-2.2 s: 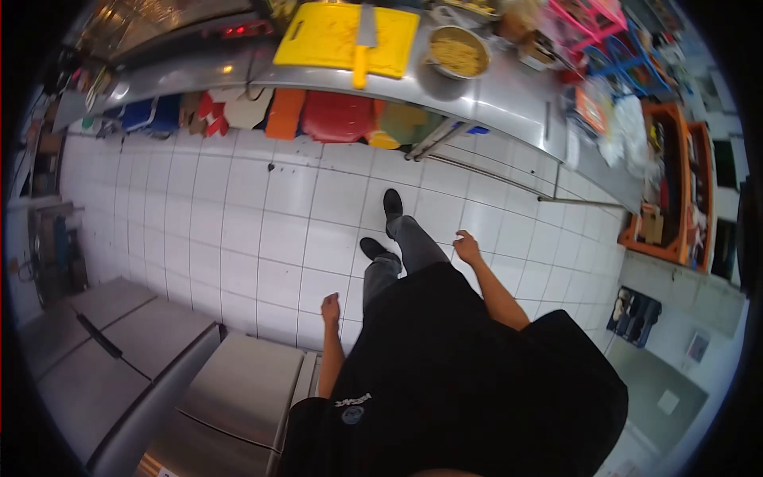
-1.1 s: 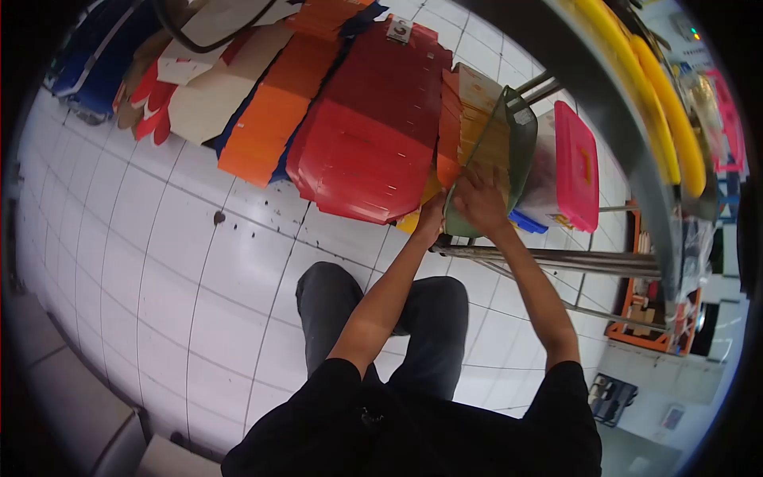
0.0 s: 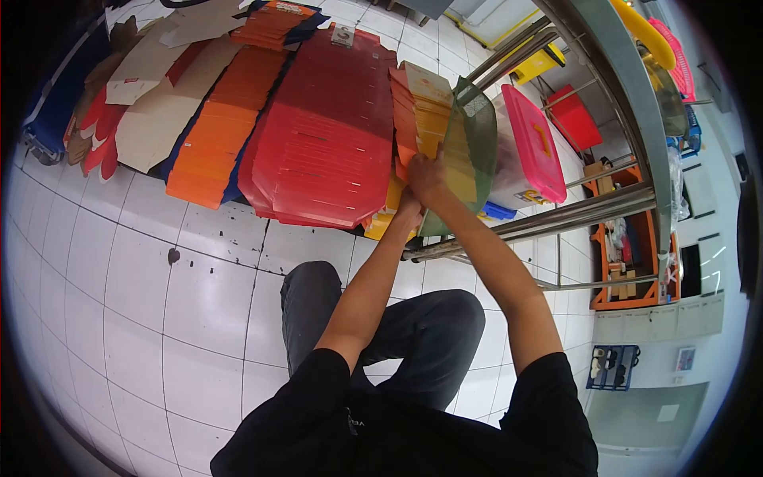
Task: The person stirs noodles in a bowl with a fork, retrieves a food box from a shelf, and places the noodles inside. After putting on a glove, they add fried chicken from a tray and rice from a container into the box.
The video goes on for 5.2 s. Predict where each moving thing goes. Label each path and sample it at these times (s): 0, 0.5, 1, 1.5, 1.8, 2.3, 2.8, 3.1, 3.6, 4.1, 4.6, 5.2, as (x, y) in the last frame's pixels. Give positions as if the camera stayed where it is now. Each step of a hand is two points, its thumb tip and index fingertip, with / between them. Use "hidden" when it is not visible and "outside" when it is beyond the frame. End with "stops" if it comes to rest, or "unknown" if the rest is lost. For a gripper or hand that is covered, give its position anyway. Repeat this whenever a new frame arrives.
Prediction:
printed paper food box: (390, 212) (393, 211) (406, 220) (435, 245) (548, 371) (683, 230) (621, 181) (620, 187) (628, 194) (613, 198) (632, 189) (626, 199)
left hand: (422, 178)/(423, 173) (419, 201)/(413, 201) (397, 215)/(399, 210) (471, 188)/(469, 195) (666, 278)/(643, 287) unknown
right hand: (415, 175)/(420, 170) (419, 175)/(423, 167) (460, 206)/(469, 179) (518, 205)/(495, 206) (678, 340)/(645, 336) (722, 241)/(715, 233) (679, 185)/(668, 191) (673, 191)/(663, 196) (675, 193)/(669, 197) (670, 197)/(664, 200) (688, 186)/(685, 186) (669, 173)/(661, 172)

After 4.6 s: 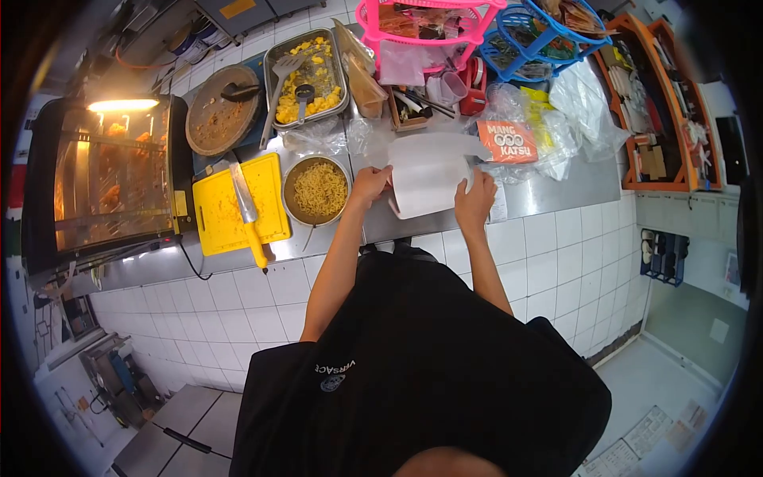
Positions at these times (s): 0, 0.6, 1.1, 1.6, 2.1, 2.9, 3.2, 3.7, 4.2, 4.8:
printed paper food box: (428, 179) (434, 184) (430, 181) (434, 178) (459, 181) (456, 187) (452, 184) (452, 191) (446, 195) (441, 186)
left hand: (391, 167)/(386, 177) (395, 173)/(393, 179) (397, 173)/(391, 178) (401, 180)/(394, 189) (414, 196)/(417, 190) (422, 207)/(422, 207) (421, 202)/(420, 200) (419, 197)/(418, 196) (414, 207)/(417, 201) (279, 209)/(283, 204)
right hand: (459, 180)/(468, 173) (408, 191)/(402, 191) (405, 187)/(398, 184) (403, 201)/(403, 192) (418, 215)/(419, 212) (428, 216)/(431, 217) (424, 213)/(426, 209) (430, 217)/(436, 213) (411, 210)/(420, 207) (343, 191)/(344, 188)

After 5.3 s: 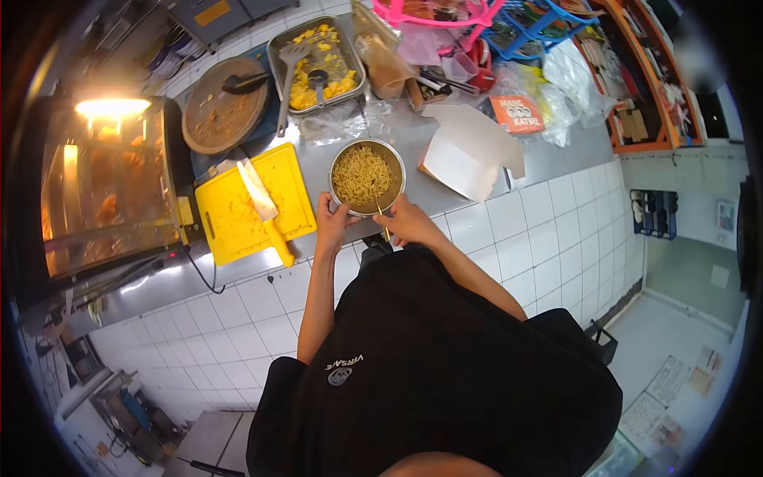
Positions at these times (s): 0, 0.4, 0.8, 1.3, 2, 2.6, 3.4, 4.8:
steel mixing bowl: (367, 178) (441, 144) (465, 137) (465, 121) (454, 118) (454, 135) (454, 123) (407, 131)
metal fork: (381, 217) (454, 172) (469, 173) (472, 169) (486, 159) (474, 179) (478, 160) (471, 150)
portion of yellow noodles: (362, 175) (431, 137) (451, 145) (443, 145) stops
left hand: (350, 201)/(342, 197) (410, 165)/(406, 154) (435, 151)/(440, 144) (440, 134)/(443, 133) (426, 133)/(428, 126) (432, 160)/(433, 159) (432, 151)/(435, 146) (388, 159)/(384, 159)
right hand: (384, 209)/(402, 204) (464, 197)/(463, 193) (481, 200)/(482, 194) (485, 197)/(486, 187) (504, 180)/(501, 171) (487, 193)/(481, 198) (496, 193)/(492, 165) (489, 170)/(483, 169)

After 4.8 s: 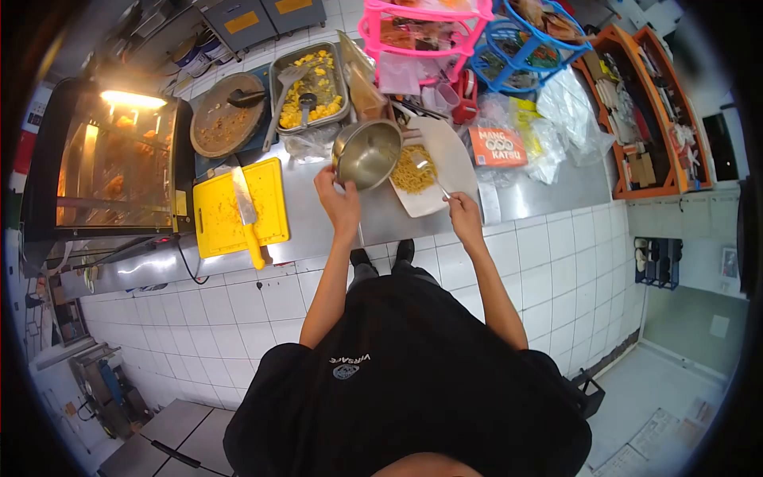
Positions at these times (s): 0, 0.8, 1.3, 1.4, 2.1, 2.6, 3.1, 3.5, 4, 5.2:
steel mixing bowl: (366, 155) (216, 187) (199, 183) (199, 183) (199, 183) (199, 183) hidden hidden hidden hidden
metal fork: (436, 179) (235, 182) (201, 172) (201, 172) (201, 172) hidden hidden hidden hidden hidden
left hand: (346, 180)/(340, 179) (216, 212)/(213, 214) (208, 203)/(205, 207) (248, 205)/(234, 202) (178, 332)/(172, 331) (125, 349)/(123, 351) (92, 327)/(90, 328) (88, 299)/(88, 301) (91, 291)/(87, 292) (124, 380)/(128, 381)
right hand: (451, 199)/(446, 198) (329, 163)/(338, 158) (322, 158)/(322, 153) (315, 169)/(314, 165) (169, 309)/(167, 308) (113, 332)/(120, 338) (74, 308)/(78, 314) (78, 303)/(82, 303) (88, 299)/(94, 302) (115, 317)/(118, 315)

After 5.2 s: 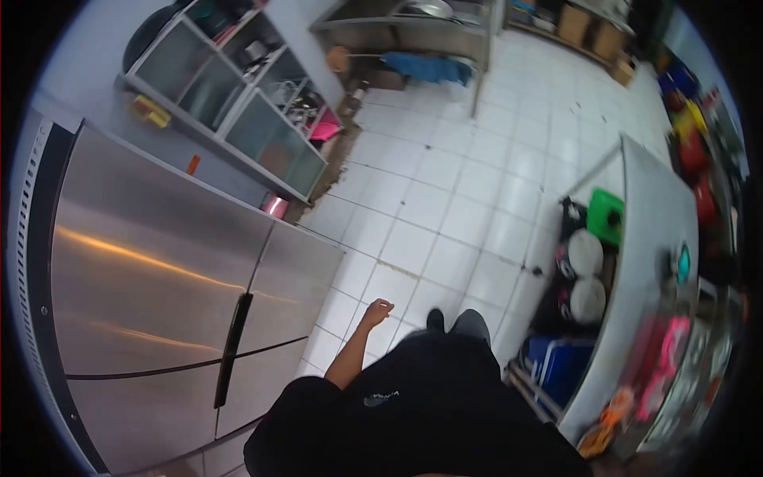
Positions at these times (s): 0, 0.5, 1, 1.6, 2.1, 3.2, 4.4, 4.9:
lower frosted-glass cabinet door: (275, 145) (275, 145) (275, 145) (275, 145) (275, 145) (271, 146) (273, 173) (272, 162)
left hand: (394, 309)/(389, 310) (351, 229)/(348, 237) (241, 61)/(230, 64) (216, 43)/(215, 47) (213, 49)/(220, 50) (263, 90)/(261, 97) (270, 115)/(272, 118) (268, 105)/(270, 113)
right hand: (502, 379)/(499, 379) (448, 143)/(452, 144) (333, 102)/(330, 102) (303, 93)/(302, 95) (322, 102)/(321, 104) (292, 108)/(291, 110) (299, 132)/(294, 131) (304, 131)/(297, 128)

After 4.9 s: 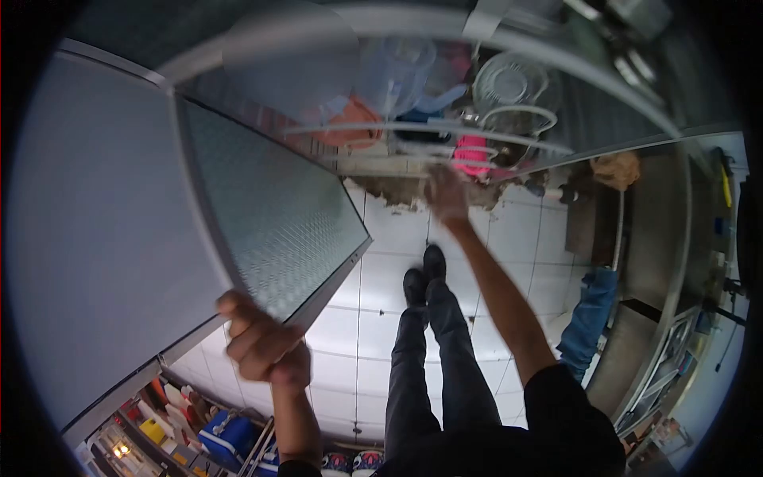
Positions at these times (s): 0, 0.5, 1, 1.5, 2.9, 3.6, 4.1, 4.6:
lower frosted-glass cabinet door: (277, 209) (309, 144) (325, 126) (316, 127) (322, 191) (322, 191) (319, 208) hidden
rectangular steel tray: hidden hidden hidden hidden hidden (653, 54) outside outside
left hand: (287, 372)/(293, 335) (510, 197)/(500, 135) (478, 87)/(424, 75) (477, 105)/(406, 97) unknown
right hand: (427, 187)/(430, 165) (524, 355)/(525, 346) (533, 315)/(530, 315) (717, 114)/(705, 100) unknown

